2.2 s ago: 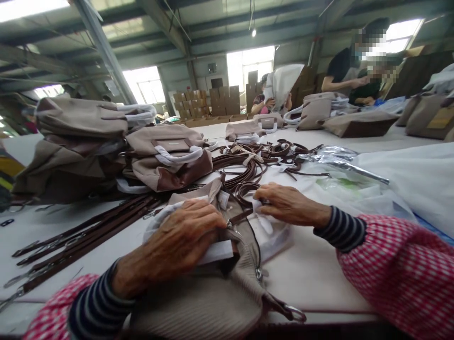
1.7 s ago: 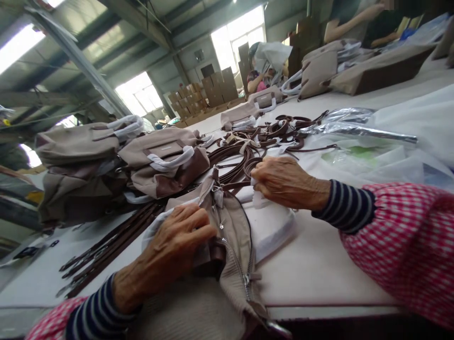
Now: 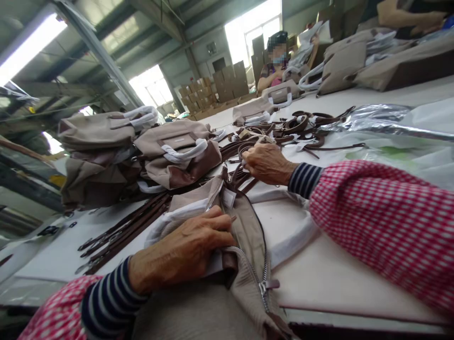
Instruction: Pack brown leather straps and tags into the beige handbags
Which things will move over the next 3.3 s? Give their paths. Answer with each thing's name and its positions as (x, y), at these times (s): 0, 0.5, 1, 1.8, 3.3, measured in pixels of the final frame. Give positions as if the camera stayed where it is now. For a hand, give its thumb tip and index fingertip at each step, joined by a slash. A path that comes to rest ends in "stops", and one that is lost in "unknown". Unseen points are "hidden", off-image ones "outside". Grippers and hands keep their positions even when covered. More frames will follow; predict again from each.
beige handbag with wrapped handles: (213, 279) (214, 264) (198, 263) (190, 267) (178, 281)
coiled brown leather strap: (250, 155) (247, 148) (257, 147) (260, 151) hidden
left hand: (220, 250)/(225, 261) (217, 248)/(225, 256) (205, 249)/(209, 254) (205, 246)/(206, 238) (204, 230)/(209, 237)
right hand: (248, 162)/(250, 163) (242, 153)/(244, 154) (254, 152)/(253, 153) (257, 154)/(261, 157) (211, 283)/(215, 277)

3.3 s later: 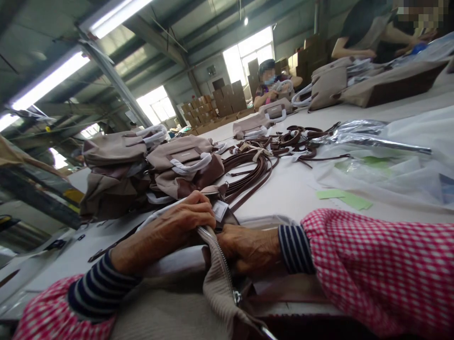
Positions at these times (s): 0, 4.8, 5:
beige handbag with wrapped handles: (192, 279) (248, 121) (248, 121)
beige handbag with wrapped handles: (181, 155) hidden (204, 251)
left hand: (214, 232)/(217, 239) (251, 174)/(245, 165) (247, 191)/(246, 194)

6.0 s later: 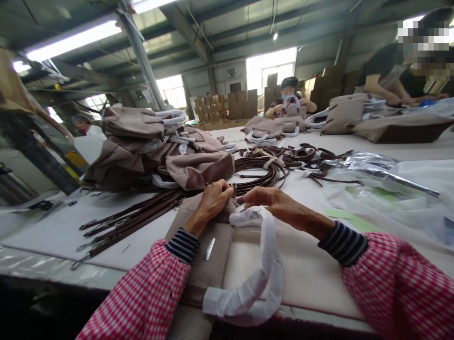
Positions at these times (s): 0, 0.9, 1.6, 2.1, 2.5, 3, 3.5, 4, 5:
beige handbag with wrapped handles: (206, 260) (204, 271) (248, 257) (239, 257) (248, 262) (228, 267) (225, 268) (226, 261) (238, 264)
left hand: (231, 189)/(231, 196) (229, 185)/(228, 194) (258, 178)/(254, 183) (243, 164)/(243, 168) (318, 189)/(311, 187) (260, 202)/(256, 207) (256, 228)/(252, 227) (257, 201)/(237, 215) (246, 223)/(254, 226)
right hand: (252, 215)/(244, 206) (245, 225)/(245, 232) (311, 283)/(293, 268) (228, 263)/(231, 262) (224, 267)/(229, 266) (265, 233)/(259, 226) (263, 235)/(259, 231) (264, 235)/(249, 219) (273, 235)/(275, 240)

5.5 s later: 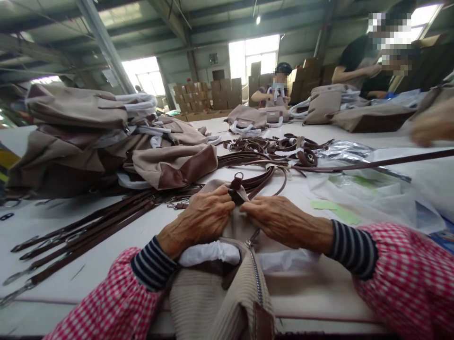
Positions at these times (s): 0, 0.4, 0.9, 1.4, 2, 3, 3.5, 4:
beige handbag with wrapped handles: (223, 264) (224, 268) (223, 270) (225, 271) (222, 267) (224, 266) (223, 266) (233, 283)
left hand: (231, 212)/(231, 219) (228, 211)/(225, 222) (224, 211)/(222, 222) (220, 211)/(219, 223) (222, 210)/(220, 222) (217, 207)/(219, 219) (217, 207)/(219, 219) (242, 232)/(240, 244)
right hand: (252, 218)/(252, 222) (235, 208)/(235, 207) (228, 203)/(227, 202) unknown

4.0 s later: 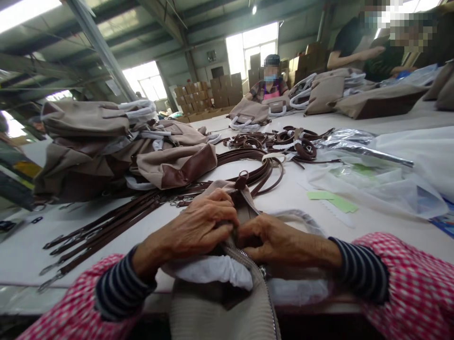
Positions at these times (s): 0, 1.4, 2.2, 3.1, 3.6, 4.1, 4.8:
beige handbag with wrapped handles: (227, 269) (226, 275) (231, 263) (220, 250) hidden hidden (217, 268)
small green tag: hidden hidden hidden (319, 195) (316, 195) (313, 185) (225, 226)
left hand: (235, 224)/(234, 235) (229, 239)/(230, 244) (232, 237)/(232, 242) (212, 235)/(214, 247) unknown
right hand: (243, 257)/(255, 258) (249, 234)/(240, 234) (245, 239)/(237, 228) (324, 195)/(323, 198) (329, 193)/(332, 200) (310, 184)/(312, 191) (231, 234)/(235, 235)

